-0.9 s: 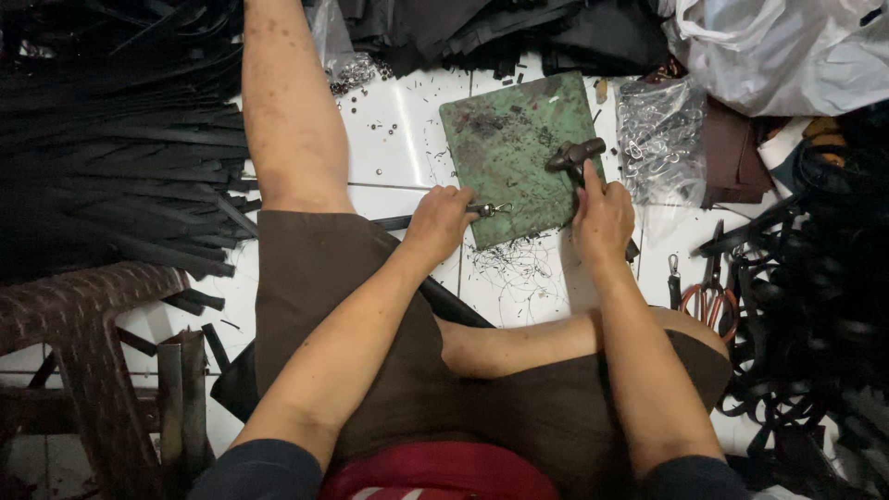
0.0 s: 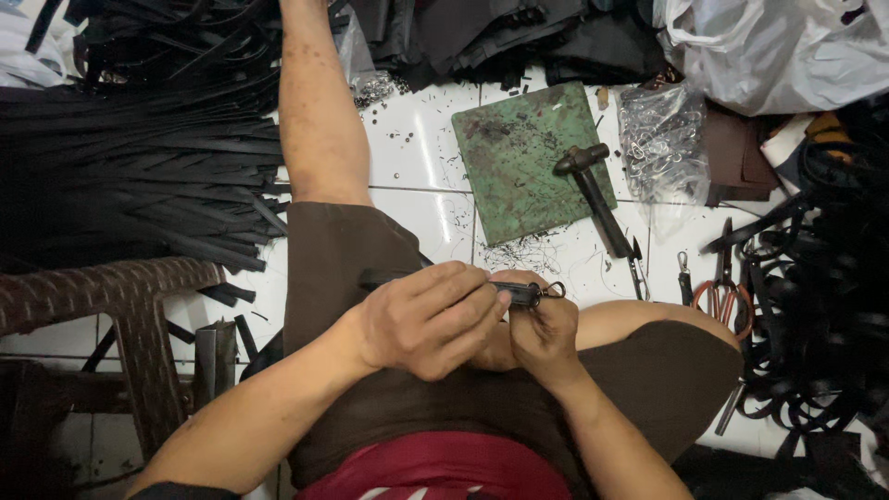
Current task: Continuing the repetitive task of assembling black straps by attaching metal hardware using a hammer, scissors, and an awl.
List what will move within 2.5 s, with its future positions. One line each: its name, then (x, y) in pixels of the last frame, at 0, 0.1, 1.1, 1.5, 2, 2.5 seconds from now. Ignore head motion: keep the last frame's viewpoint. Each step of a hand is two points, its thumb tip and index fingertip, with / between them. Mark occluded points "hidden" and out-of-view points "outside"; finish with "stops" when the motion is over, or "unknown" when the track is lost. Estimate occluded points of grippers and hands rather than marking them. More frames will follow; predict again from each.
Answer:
black strap with metal clasp: (508, 293) (508, 296) (409, 221) (467, 306) (457, 295) (257, 78)
thin metal awl: hidden hidden hidden (547, 309) (526, 304) hidden
left hand: (504, 311)/(505, 308) (505, 320)/(505, 313) (407, 268)/(410, 248) (462, 326)/(452, 321) (458, 336)/(448, 319) (241, 101)/(235, 94)
right hand: (508, 287)/(496, 289) (508, 288)/(497, 291) (476, 380)/(464, 393) (508, 309)/(484, 282) (486, 304)/(470, 296) (537, 216)/(532, 212)

